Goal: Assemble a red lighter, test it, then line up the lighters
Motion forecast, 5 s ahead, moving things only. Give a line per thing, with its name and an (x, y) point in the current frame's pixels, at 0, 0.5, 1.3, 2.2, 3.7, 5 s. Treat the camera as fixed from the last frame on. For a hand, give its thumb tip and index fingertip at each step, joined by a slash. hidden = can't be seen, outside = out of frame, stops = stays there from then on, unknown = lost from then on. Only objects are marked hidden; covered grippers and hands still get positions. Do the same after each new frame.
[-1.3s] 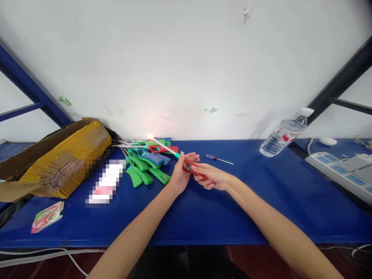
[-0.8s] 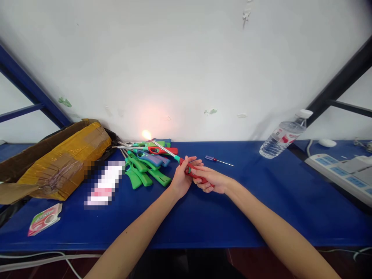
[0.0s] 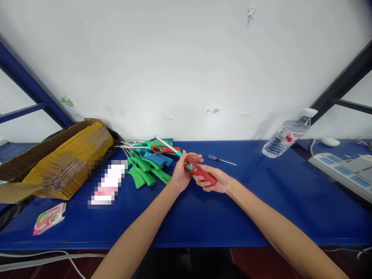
red long-neck lighter: (194, 168) (193, 167) (189, 173) (197, 159) (160, 151) (165, 156)
left hand: (187, 150)/(195, 156) (184, 151)/(190, 149) (181, 153)/(190, 147) (185, 150)/(190, 150) (206, 178)/(210, 168) (166, 147)/(166, 141)
right hand: (199, 166)/(199, 175) (196, 168)/(194, 170) (192, 177)/(192, 177) (205, 157)/(197, 156) (169, 155)/(169, 148) (219, 161)/(218, 153)

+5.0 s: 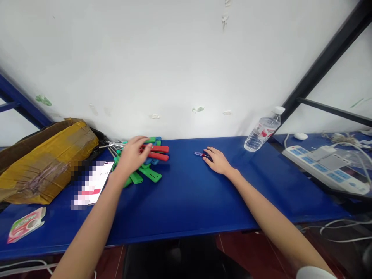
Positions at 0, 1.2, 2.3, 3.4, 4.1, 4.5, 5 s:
red long-neck lighter: (151, 155) (153, 152) (173, 157) (174, 159) (181, 167) (182, 174) (180, 172)
left hand: (151, 146)/(152, 141) (147, 153)/(148, 147) (177, 175)/(182, 170) (171, 164)/(174, 153) (180, 167)/(179, 168) (182, 171)/(184, 169) (185, 177)/(184, 170)
right hand: (204, 158)/(204, 150) (212, 154)/(213, 154) (201, 158)/(204, 148) (205, 159)/(200, 153) (206, 154)/(205, 156) (203, 155)/(203, 157) (196, 165)/(196, 168)

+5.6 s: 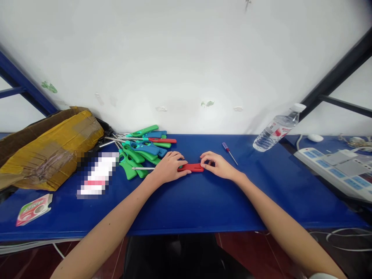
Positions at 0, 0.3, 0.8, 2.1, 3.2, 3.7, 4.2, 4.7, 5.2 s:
small screwdriver with blue and red handle: (229, 152) (229, 152) (226, 150) (222, 149) (206, 148) (211, 146) (212, 147) (208, 148) (207, 149)
right hand: (202, 164)/(202, 167) (203, 164)/(202, 165) (221, 149)/(223, 144) (227, 140)/(223, 154) (208, 139)/(206, 142) (211, 139)/(207, 147) (213, 138)/(208, 145) (210, 145)/(210, 147) (209, 146)/(210, 147)

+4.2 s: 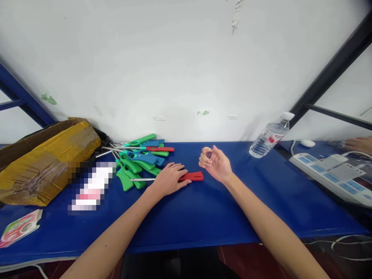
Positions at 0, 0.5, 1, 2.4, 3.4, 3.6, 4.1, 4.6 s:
right hand: (210, 146)/(206, 154) (207, 153)/(208, 156) (207, 155)/(207, 155) (208, 150)/(204, 154) (208, 151)/(206, 154) (207, 153)/(205, 155) (211, 147)/(208, 156) (208, 152)/(208, 154)

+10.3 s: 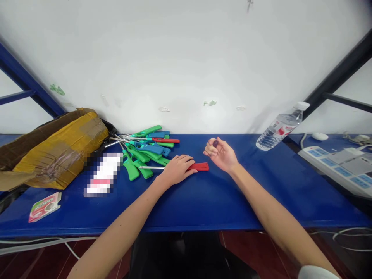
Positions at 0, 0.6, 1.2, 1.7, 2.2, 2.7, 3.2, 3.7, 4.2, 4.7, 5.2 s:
red long-neck lighter: (192, 167) (191, 166) (192, 167) (190, 167) (192, 162) (186, 155) (185, 155) (193, 152) (184, 147) (204, 153) (208, 152)
small screwdriver with blue and red handle: (214, 145) (212, 146) (220, 147) (217, 146) (210, 150) (211, 150) (211, 151) (211, 152) (211, 152) (230, 146) hidden
left hand: (197, 171)/(195, 164) (197, 171)/(195, 164) (198, 172)/(196, 162) (189, 174)/(189, 163) (189, 168)/(191, 157) (182, 158)/(187, 144) (183, 159)/(188, 145) (183, 157)/(186, 148) (177, 153)/(179, 145) (198, 156)/(200, 150) (204, 155)/(205, 150)
right hand: (216, 135)/(212, 144) (215, 137)/(209, 144) (227, 131)/(219, 138) (213, 146)/(210, 147) (212, 153)/(211, 152) (212, 151)/(212, 148) (199, 161)/(197, 147) (203, 158)/(200, 144) (210, 152)/(212, 153) (229, 146)/(231, 148) (219, 144)/(220, 142)

